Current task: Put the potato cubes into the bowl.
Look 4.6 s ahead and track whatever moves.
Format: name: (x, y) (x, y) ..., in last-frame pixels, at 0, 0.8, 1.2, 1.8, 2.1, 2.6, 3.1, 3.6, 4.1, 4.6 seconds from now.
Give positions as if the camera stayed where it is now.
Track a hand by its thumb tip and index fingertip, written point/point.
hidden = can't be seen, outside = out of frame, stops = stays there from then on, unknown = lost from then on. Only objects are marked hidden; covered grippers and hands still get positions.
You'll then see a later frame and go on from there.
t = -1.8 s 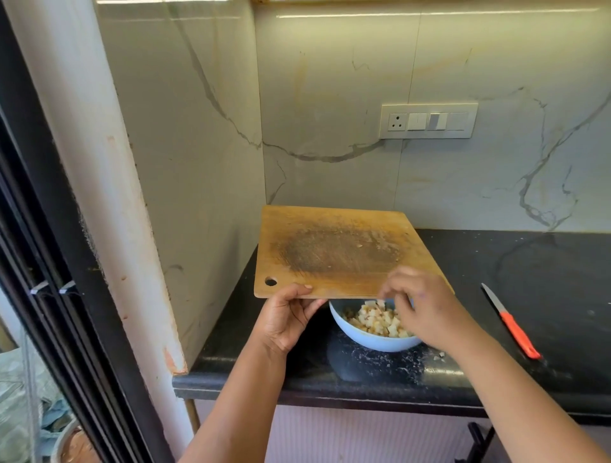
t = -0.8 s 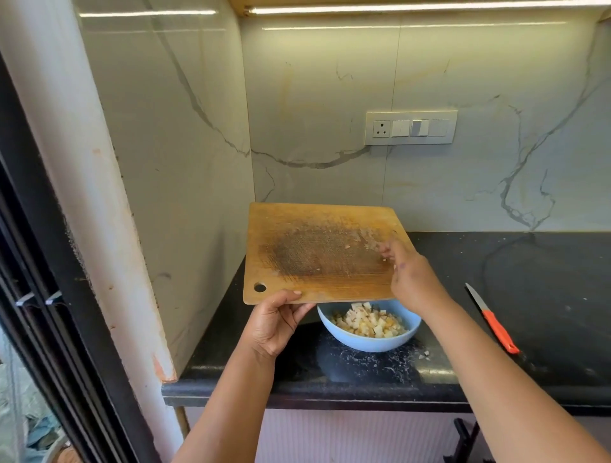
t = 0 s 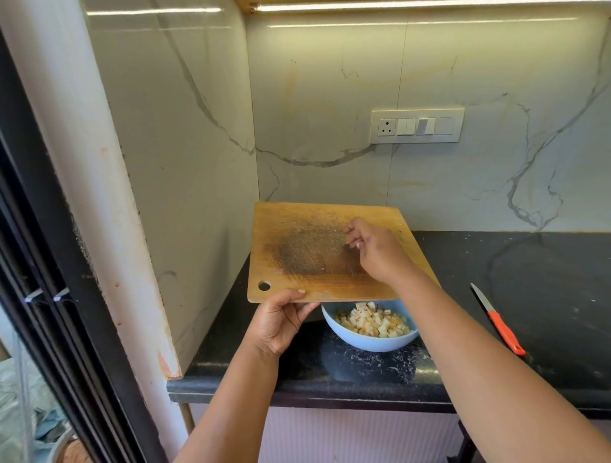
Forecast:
wooden cutting board: (335, 250) (336, 252) (335, 252) (338, 248) (338, 249) (334, 252) (326, 248) (358, 239) (350, 255) (354, 266)
left hand: (305, 294)/(305, 274) (305, 294)/(306, 274) (305, 293)/(307, 273) (309, 294)/(309, 272) (308, 294)/(308, 272) (306, 291)/(305, 272) (293, 277)/(291, 259) (319, 249)/(313, 242) (313, 262)/(279, 270) (305, 261)/(285, 271)
right hand: (367, 245)/(346, 233) (372, 308)/(372, 308) (339, 273)/(313, 265) (350, 281)/(327, 265) (350, 281)/(327, 265) (376, 315)/(368, 304) (425, 243)/(422, 251) (424, 253)/(418, 250) (418, 266)/(413, 276) (433, 264)/(426, 263)

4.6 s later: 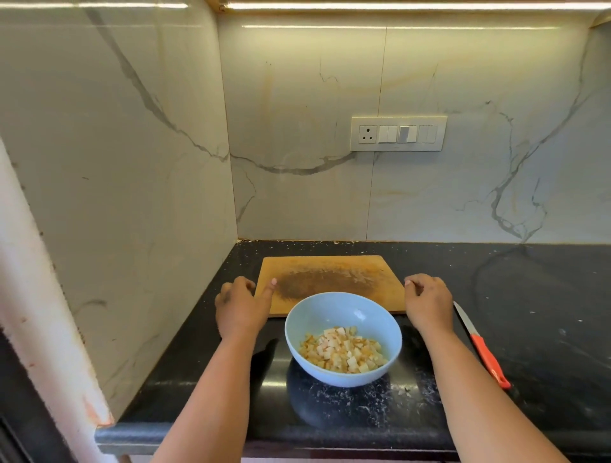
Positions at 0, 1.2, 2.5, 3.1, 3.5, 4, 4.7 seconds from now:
light blue bowl of potato cubes: (343, 339) (343, 339) (343, 339) (343, 339) (343, 339) (343, 339) (406, 286)
left hand: (274, 279)/(254, 289) (294, 319)/(286, 316) (289, 323)/(288, 317) (282, 318)/(283, 314) (310, 339)/(294, 337) (308, 339)/(294, 328) (371, 288)/(359, 277)
right hand: (413, 282)/(406, 280) (340, 365)/(325, 364) (338, 346)/(327, 340) (348, 334)/(335, 319) (373, 328)/(350, 315) (355, 342)/(342, 332) (436, 304)/(427, 297)

